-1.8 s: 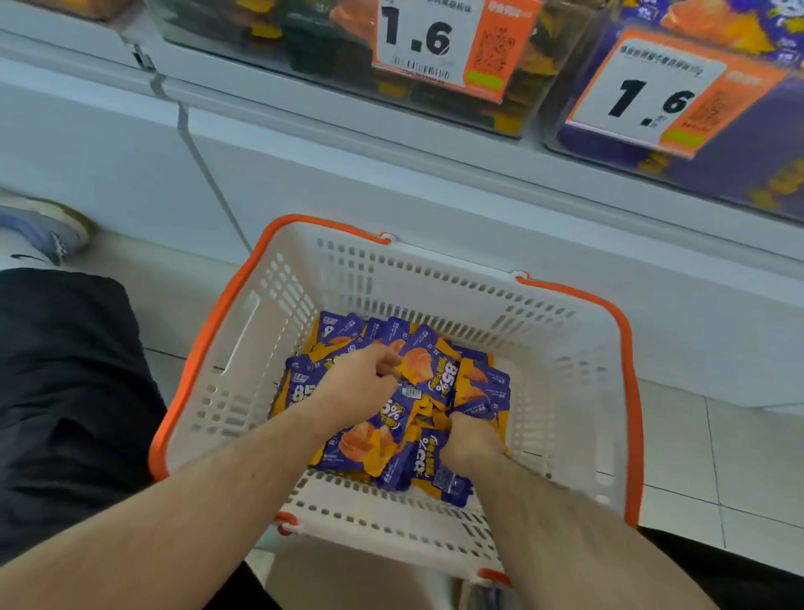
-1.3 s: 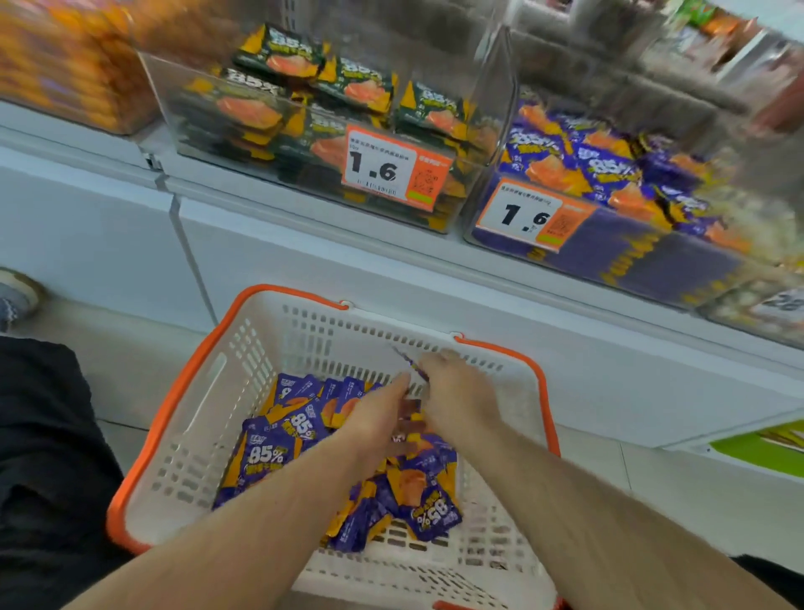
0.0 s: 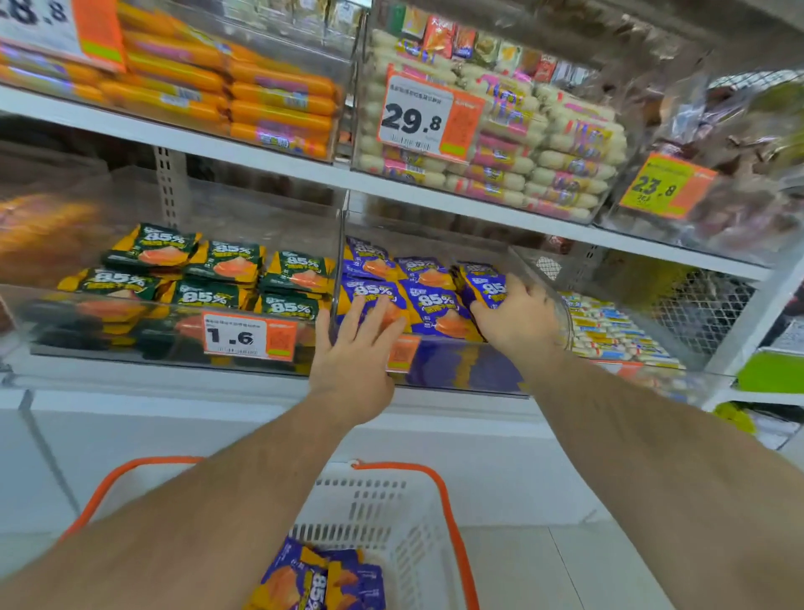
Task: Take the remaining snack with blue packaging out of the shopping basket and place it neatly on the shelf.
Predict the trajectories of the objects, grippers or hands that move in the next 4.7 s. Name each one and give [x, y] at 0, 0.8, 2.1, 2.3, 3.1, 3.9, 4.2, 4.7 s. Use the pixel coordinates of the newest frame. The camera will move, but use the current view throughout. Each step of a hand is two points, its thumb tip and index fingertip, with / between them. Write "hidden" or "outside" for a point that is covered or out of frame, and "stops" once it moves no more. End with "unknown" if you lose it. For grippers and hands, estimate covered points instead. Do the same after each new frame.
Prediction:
blue snack packet: [490, 291] [501, 313] [508, 323] stops
blue snack packet: hidden hidden outside outside [316, 428] [396, 246] [364, 258] [363, 251]
left hand: [386, 367]/[404, 307] [388, 374]/[404, 313] [275, 602]/[299, 580] [287, 588]/[302, 570] [301, 452]/[303, 445] [351, 285]/[345, 241] [351, 287]/[338, 241] [351, 286]/[336, 238]
right hand: [476, 300]/[511, 276] [492, 315]/[516, 308] outside outside [289, 485]/[327, 428] [377, 259]/[404, 245] [354, 246]/[378, 259] [361, 261]/[365, 246]

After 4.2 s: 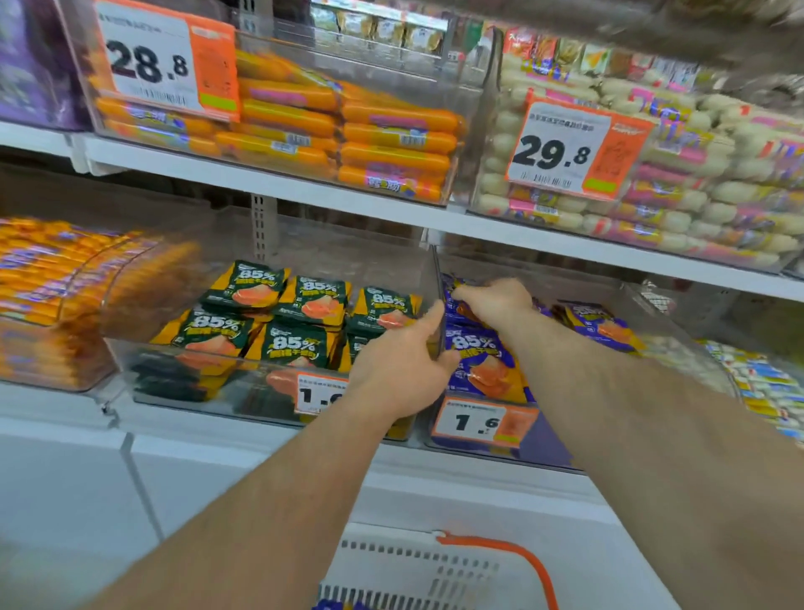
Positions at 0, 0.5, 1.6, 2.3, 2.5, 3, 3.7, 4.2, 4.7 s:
blue snack packet: hidden hidden outside outside outside outside [451, 481] [550, 316] [514, 305]
left hand: [456, 344]/[439, 288] [456, 343]/[439, 284] outside outside outside outside [446, 475]/[470, 475] [459, 327]/[456, 302] [452, 328]/[461, 301]
right hand: [450, 289]/[474, 300] [454, 303]/[456, 284] outside outside outside outside/[406, 581] [411, 556]/[467, 443] [527, 337]/[557, 308] [495, 310]/[518, 307]

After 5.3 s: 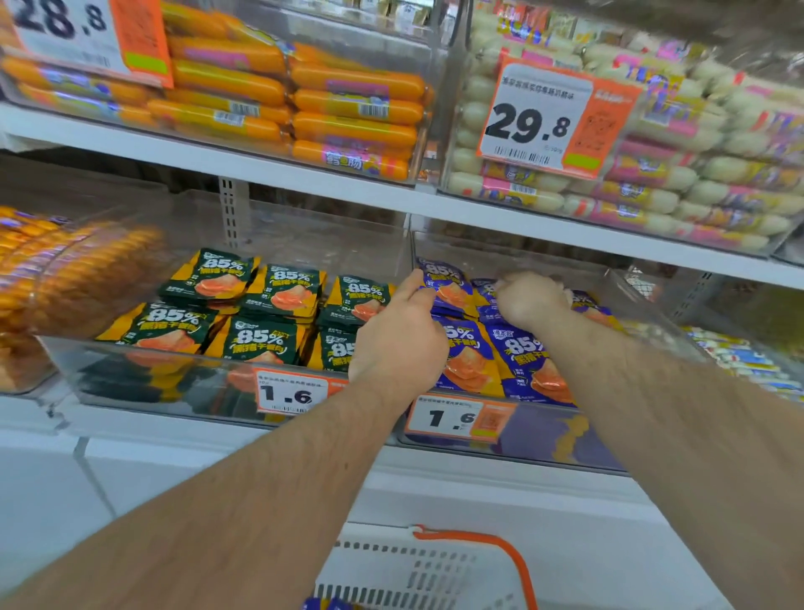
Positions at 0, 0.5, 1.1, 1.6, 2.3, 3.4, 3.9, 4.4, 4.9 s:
blue snack packet: [490, 294] [511, 304] stops
blue snack packet: hidden outside outside outside outside [350, 487] [566, 300] stops
left hand: [430, 312]/[433, 281] [397, 470]/[426, 419] outside/[328, 609] outside outside [334, 474]/[337, 447] [468, 323]/[439, 273] stops
right hand: [504, 283]/[504, 288] [442, 420]/[427, 442] outside outside outside [326, 542]/[377, 447] [545, 320]/[575, 301] [547, 302]/[574, 311] [567, 283]/[581, 302]

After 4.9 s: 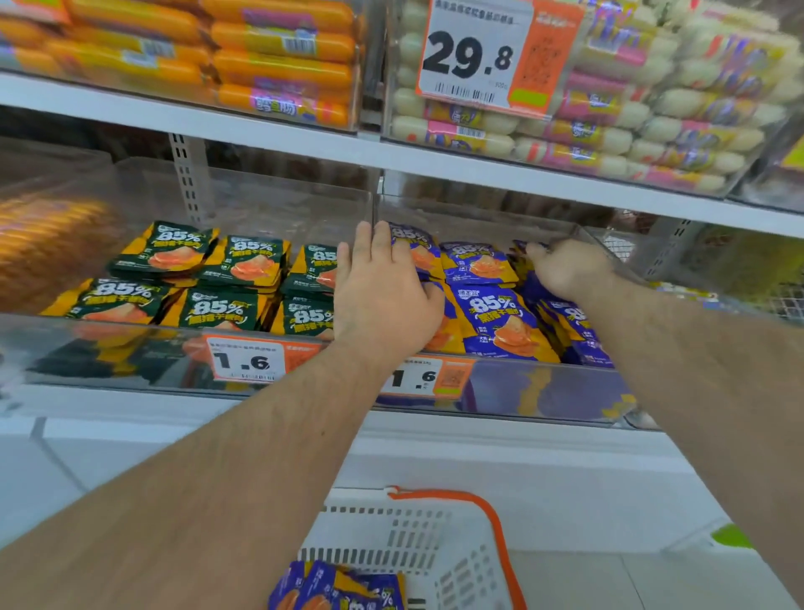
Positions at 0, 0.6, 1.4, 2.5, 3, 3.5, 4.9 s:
blue snack packet: [530, 258] [553, 272] stops
blue snack packet: hidden hidden outside [275, 533] [460, 338] [417, 302] [418, 312]
left hand: [429, 278]/[394, 232] [346, 497]/[358, 421] outside/[279, 592] [262, 520]/[267, 487] [367, 336]/[354, 303] [381, 351]/[356, 351] [246, 602]/[251, 563]
right hand: [533, 241]/[549, 260] [384, 401]/[392, 451] outside/[326, 592] [336, 544]/[300, 488] [489, 336]/[505, 302] [439, 298]/[446, 269] outside

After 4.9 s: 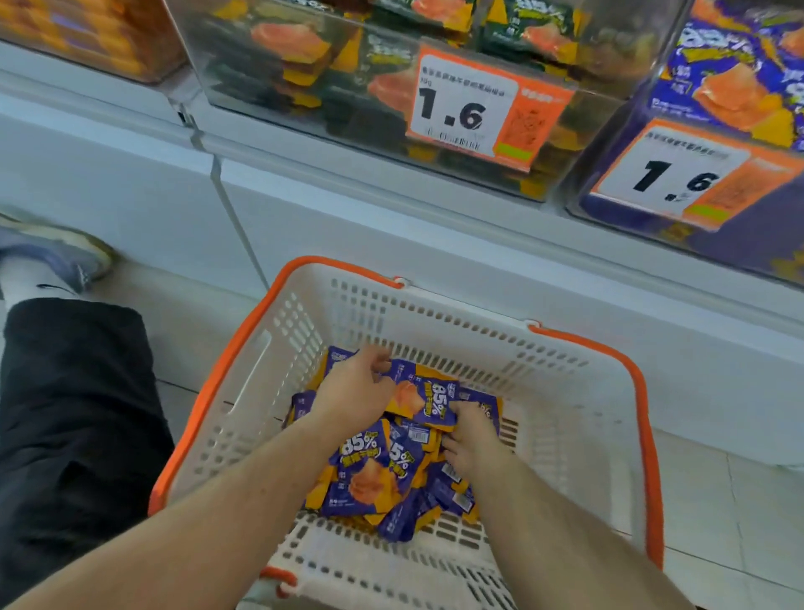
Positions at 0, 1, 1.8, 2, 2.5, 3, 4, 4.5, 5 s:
blue snack packet: hidden [447, 383] outside outside [803, 100] outside stops
left hand: [386, 373]/[389, 347] [419, 346]/[427, 337] [765, 97]/outside [655, 148]/outside [663, 136]/outside [655, 163]/outside [372, 400]/[381, 377] [384, 404]/[390, 392] [446, 392]/[456, 385]
right hand: [436, 409]/[438, 419] [475, 337]/[466, 326] outside outside outside outside [420, 455]/[422, 447] [428, 457]/[430, 446] [513, 358]/[512, 365]

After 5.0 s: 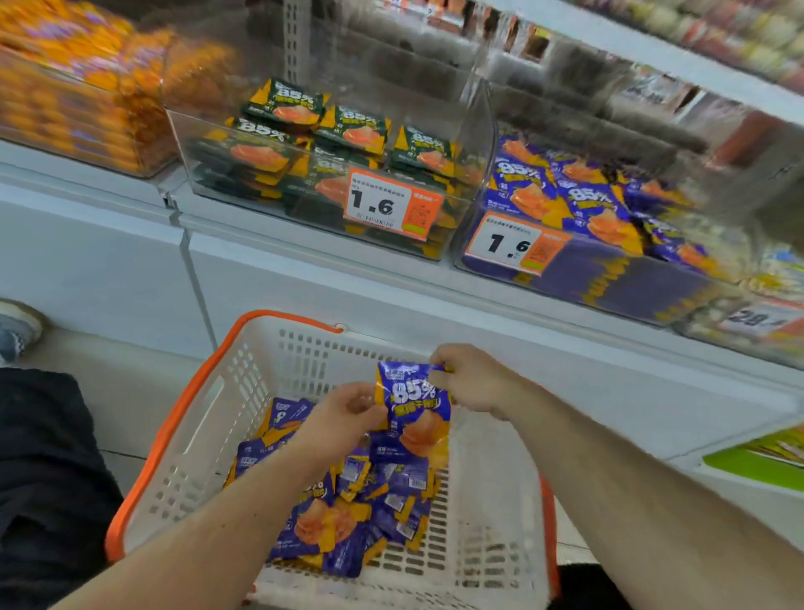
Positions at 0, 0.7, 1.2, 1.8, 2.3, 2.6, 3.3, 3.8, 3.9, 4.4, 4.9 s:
blue snack packet: [412, 413] [559, 263] [673, 197] [651, 217] [678, 239] stops
blue snack packet: hidden hidden hidden hidden hidden hidden hidden [396, 451] [396, 424] [420, 325] [497, 254]
left hand: [382, 405]/[390, 399] [536, 266]/[548, 257] [526, 287]/[550, 229] [531, 284]/[559, 222] [407, 399]/[406, 352] [336, 421]/[334, 404] [318, 429]/[321, 415] [344, 418]/[333, 425] [348, 410]/[338, 424] [381, 317]/[380, 296] [436, 205]/[449, 201]
right hand: [431, 374]/[429, 377] [516, 293]/[568, 241] [639, 212]/[681, 192] [643, 225]/[660, 213] [435, 369]/[439, 384] [375, 498]/[374, 499] [362, 499]/[362, 501] [412, 448]/[419, 438] [426, 425]/[433, 409] [413, 367]/[434, 323] [462, 297]/[505, 252]

